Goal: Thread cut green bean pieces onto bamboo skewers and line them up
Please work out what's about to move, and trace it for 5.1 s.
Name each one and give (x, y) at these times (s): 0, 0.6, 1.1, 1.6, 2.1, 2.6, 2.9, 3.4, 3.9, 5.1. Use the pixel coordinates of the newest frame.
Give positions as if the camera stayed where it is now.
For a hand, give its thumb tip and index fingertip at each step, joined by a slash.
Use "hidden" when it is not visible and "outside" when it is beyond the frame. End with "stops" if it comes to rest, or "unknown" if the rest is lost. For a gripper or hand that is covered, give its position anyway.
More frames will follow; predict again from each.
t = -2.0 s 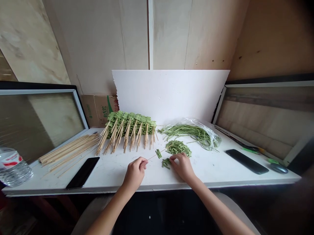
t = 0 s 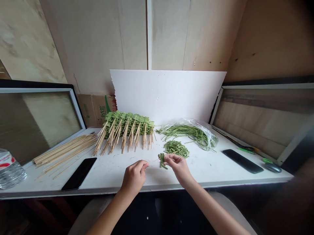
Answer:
cut green bean piece: (163, 158) (158, 153) (159, 152) (160, 155) (160, 155) (160, 156) (160, 155) (160, 156) (159, 157) hidden
cut green bean piece: hidden (167, 161) (172, 151) stops
left hand: (145, 164)/(149, 168) (142, 161)/(144, 165) (142, 161)/(144, 164) (143, 162)/(145, 166) (143, 162)/(145, 166) (143, 163)/(146, 166) (143, 163)/(146, 166) (141, 164)/(146, 166) (138, 164)/(144, 166) (138, 166)/(146, 166)
right hand: (165, 157)/(164, 159) (169, 159)/(167, 161) (174, 148)/(171, 150) (176, 147)/(172, 149) (176, 147)/(172, 149) (175, 148)/(172, 149) (175, 148)/(172, 148) (175, 149)/(172, 150) (173, 150)/(170, 151) (173, 150)/(170, 150)

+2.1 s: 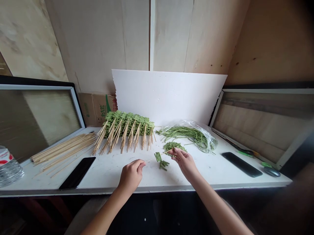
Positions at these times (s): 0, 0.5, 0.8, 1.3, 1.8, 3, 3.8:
cut green bean piece: (170, 152) (170, 153) (171, 152) (172, 153) (170, 154) (170, 152) (162, 155)
left hand: (142, 163)/(145, 167) (142, 164)/(145, 167) (142, 164)/(145, 167) (140, 164)/(145, 167) (137, 165)/(143, 167) (137, 167)/(145, 167) (141, 163)/(145, 166)
right hand: (176, 148)/(172, 150) (175, 149)/(171, 151) (175, 150)/(172, 150) (174, 151)/(172, 152) (173, 152)/(170, 153) (172, 152)/(169, 152) (166, 157)/(163, 156)

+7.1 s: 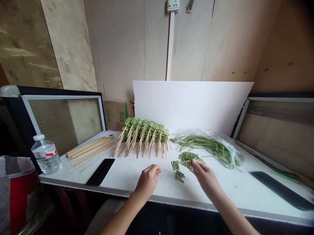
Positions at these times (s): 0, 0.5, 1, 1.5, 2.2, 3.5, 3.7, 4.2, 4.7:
cut green bean piece: (190, 163) (191, 164) (190, 164) (192, 163) (192, 163) (190, 160) (195, 160) (198, 158) (194, 161)
left hand: (158, 170)/(161, 174) (156, 173)/(161, 176) (153, 175)/(159, 176) (156, 172)/(162, 175) (157, 173)/(163, 174) (153, 174)/(161, 174) (154, 174)/(161, 174) (156, 172)/(161, 175) (158, 174)/(163, 177)
right hand: (193, 161)/(190, 161) (192, 163)/(189, 164) (191, 163)/(189, 164) (193, 162)/(190, 164) (193, 162)/(191, 163) (191, 164)/(191, 157) (197, 161)/(195, 163) (199, 161)/(197, 158) (198, 161)/(194, 159)

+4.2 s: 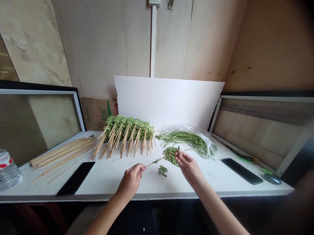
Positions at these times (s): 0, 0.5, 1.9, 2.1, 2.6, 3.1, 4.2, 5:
cut green bean piece: (178, 151) (175, 155) (171, 157) (171, 157) (171, 157) (171, 157) (162, 164) (155, 159)
right hand: (179, 154)/(178, 152) (178, 154)/(175, 153) (173, 157)/(171, 156) (173, 158)/(171, 157) (173, 158)/(171, 158) (172, 158)/(171, 158) (162, 167)/(162, 167) (164, 168)/(163, 170)

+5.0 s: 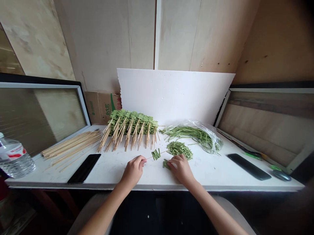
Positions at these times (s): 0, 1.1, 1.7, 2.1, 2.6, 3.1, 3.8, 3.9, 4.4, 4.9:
cut green bean piece: (168, 163) (174, 152) (174, 152) (173, 154) (166, 154) (162, 152) (164, 154) stops
cut green bean piece: hidden hidden hidden hidden hidden (170, 162) (174, 151) stops
right hand: (168, 162)/(167, 163) (178, 150)/(174, 153) (176, 152)/(172, 153) (176, 153)/(172, 153) (173, 154)/(168, 154) (169, 159)/(169, 160) (180, 148)/(176, 150) (179, 150)/(175, 150) (178, 150)/(175, 152) (177, 153)/(175, 152)

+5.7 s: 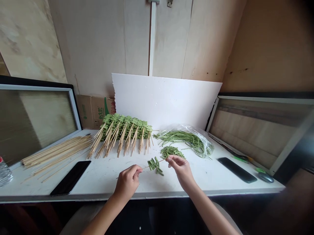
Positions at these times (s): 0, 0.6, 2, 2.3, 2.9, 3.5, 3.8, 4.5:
cut green bean piece: (167, 159) (166, 159) (161, 163) (158, 165) (154, 159) (157, 160) stops
cut green bean piece: hidden hidden hidden hidden (160, 171) (168, 158) (166, 158) (165, 157)
right hand: (168, 158)/(167, 160) (166, 159)/(166, 161) (162, 164)/(161, 166) (159, 167)/(158, 168) (160, 167)/(160, 171) (171, 155)/(167, 158) (170, 155)/(165, 159) (169, 156)/(165, 158)

